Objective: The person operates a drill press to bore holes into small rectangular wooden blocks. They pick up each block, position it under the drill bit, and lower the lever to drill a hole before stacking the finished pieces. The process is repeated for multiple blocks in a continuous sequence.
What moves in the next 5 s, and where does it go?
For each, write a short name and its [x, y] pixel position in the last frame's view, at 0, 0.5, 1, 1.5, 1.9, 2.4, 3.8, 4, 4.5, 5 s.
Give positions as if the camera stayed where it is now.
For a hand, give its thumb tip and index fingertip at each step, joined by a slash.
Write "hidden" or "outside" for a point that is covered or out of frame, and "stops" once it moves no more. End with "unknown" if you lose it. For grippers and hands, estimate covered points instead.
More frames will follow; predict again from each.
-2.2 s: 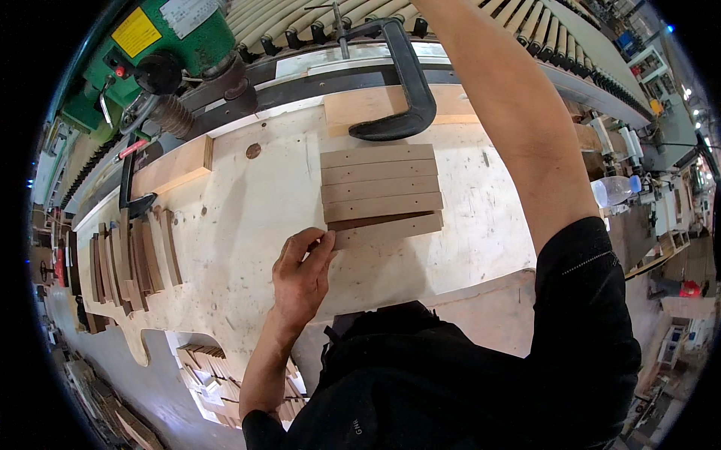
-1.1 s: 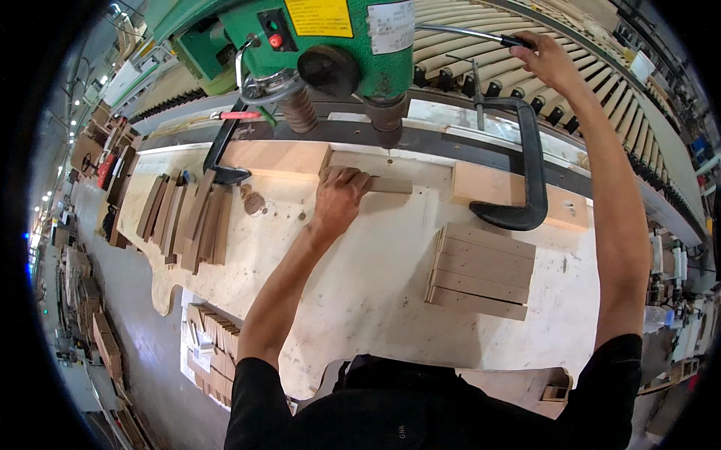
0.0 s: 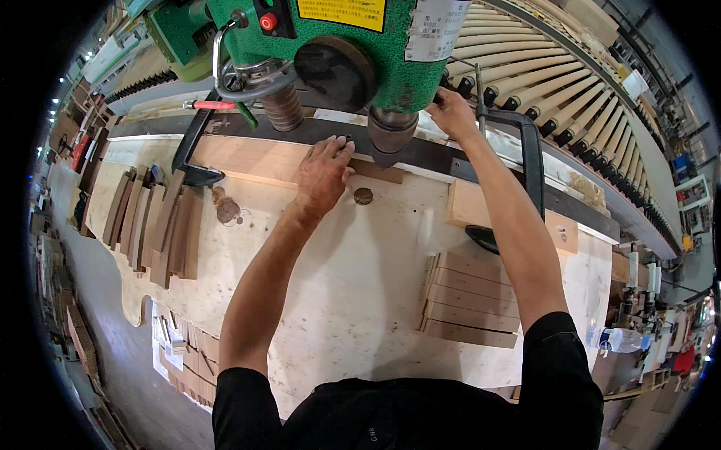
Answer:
rectangular wooden block: [363, 169] [369, 163] [395, 172] [404, 174] [405, 176] [404, 177] [453, 338] stops
metal drill press lever with black grip: [435, 97] [477, 79] [507, 32] [488, 64] [441, 86] [428, 94] hidden hidden hidden [500, 45]
left hand: [348, 170]/[350, 144] [358, 166]/[353, 142] [385, 177]/[369, 167] [370, 169]/[366, 165] [366, 172]/[366, 167] [367, 171]/[368, 168] [404, 340]/[414, 333] [448, 366]/[454, 359] [482, 363]/[483, 347] [203, 241]/[192, 231]
right hand: [418, 105]/[429, 92] [488, 107]/[494, 99] [544, 44]/[543, 33] [513, 88]/[520, 79] [438, 107]/[448, 97] [409, 98]/[421, 87] [527, 55]/[529, 53] [522, 52]/[524, 48] [524, 52]/[525, 40] [531, 62]/[535, 54]

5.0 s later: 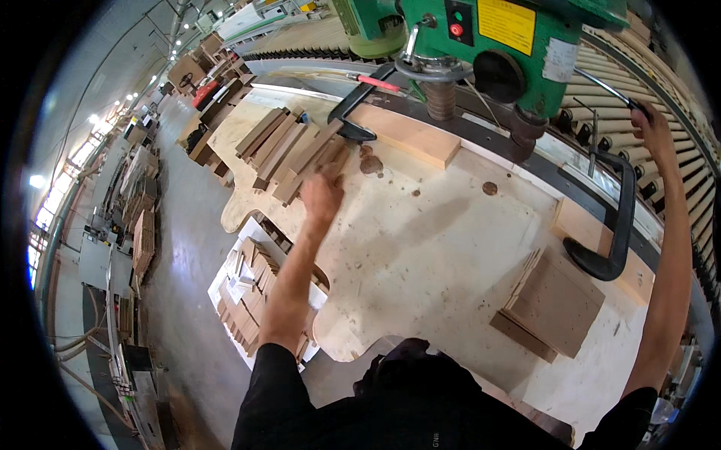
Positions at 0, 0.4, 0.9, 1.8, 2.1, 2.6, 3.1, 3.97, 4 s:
rectangular wooden block: [315, 147] [322, 133] [493, 188] [496, 170] [501, 170] [487, 163] [520, 181] stops
metal drill press lever with black grip: [611, 91] [614, 91] [605, 86] [558, 129] [543, 105] [592, 85] [591, 80] [537, 102] [537, 101]
left hand: [344, 177]/[337, 167] [342, 141]/[322, 138] [491, 182]/[499, 178] [482, 168]/[490, 147] [483, 168]/[493, 150] [475, 163]/[473, 144] [507, 179]/[497, 165] [494, 179]/[495, 172] [493, 179]/[494, 172]
right hand: [632, 107]/[637, 103] [638, 110]/[640, 103] [633, 109]/[636, 105] [553, 134]/[559, 128] [542, 127]/[553, 123] [622, 114]/[627, 103] [620, 104]/[626, 101] [537, 127]/[547, 122] [535, 126]/[546, 121]

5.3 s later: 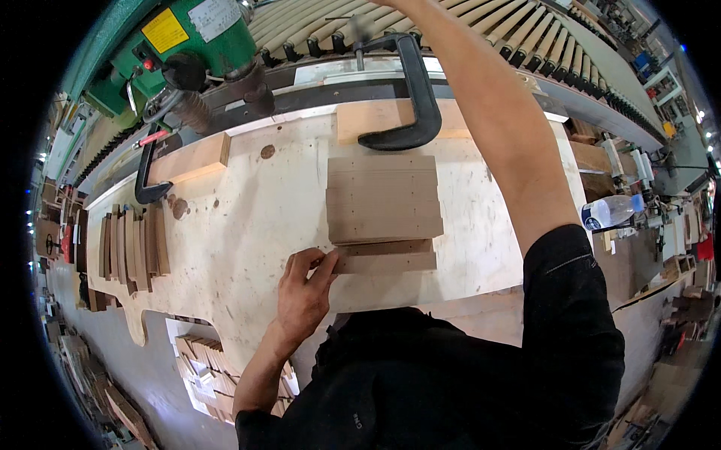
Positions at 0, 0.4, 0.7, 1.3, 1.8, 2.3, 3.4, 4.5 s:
rectangular wooden block: [383, 263] [381, 250] stops
rectangular wooden block: hidden hidden hidden [148, 244] [150, 246] [274, 160] [270, 138] [292, 127]
metal drill press lever with black grip: hidden hidden hidden outside outside outside [328, 10] hidden
left hand: [328, 277]/[335, 255] [337, 269]/[335, 260] [361, 282]/[362, 274] [163, 241]/[154, 236] [156, 245]/[150, 239] [260, 176]/[264, 161] [257, 142]/[253, 129] [279, 138]/[276, 129]
right hand: outside outside outside outside outside outside [354, 21]/[364, 14] [351, 44]/[355, 38]

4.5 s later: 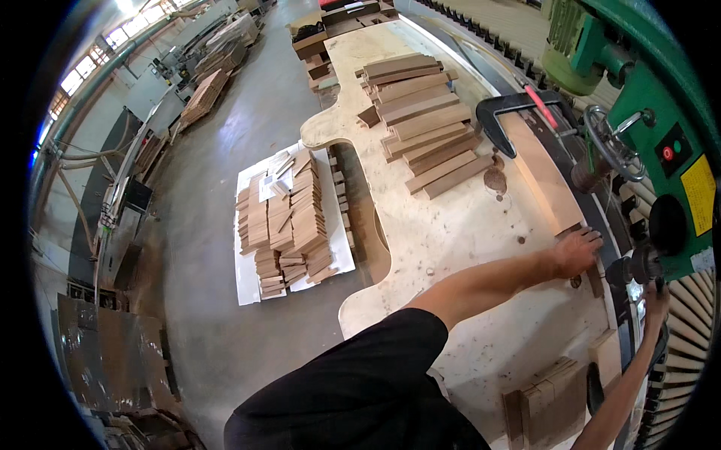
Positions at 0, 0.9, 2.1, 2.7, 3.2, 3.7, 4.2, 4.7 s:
rectangular wooden block: [590, 268] [599, 293] [590, 287] [513, 428] [520, 424] stops
rectangular wooden block: [457, 177] [457, 177] [457, 177] [457, 177] [457, 177] [467, 164] [524, 220] [576, 270]
metal drill press lever with black grip: hidden [696, 279] [684, 251] hidden hidden [704, 274] stops
left hand: [586, 270]/[591, 262] [584, 270]/[588, 259] [579, 264]/[588, 257] [493, 376]/[512, 381] [494, 387]/[511, 388] [468, 179]/[467, 169] [516, 225]/[531, 218] [570, 264]/[578, 265]
right hand: [659, 291]/[663, 288] [693, 307]/[692, 307] [685, 306]/[688, 305] [711, 299]/[711, 298] [709, 292]/[713, 287] [708, 305]/[711, 302] stops

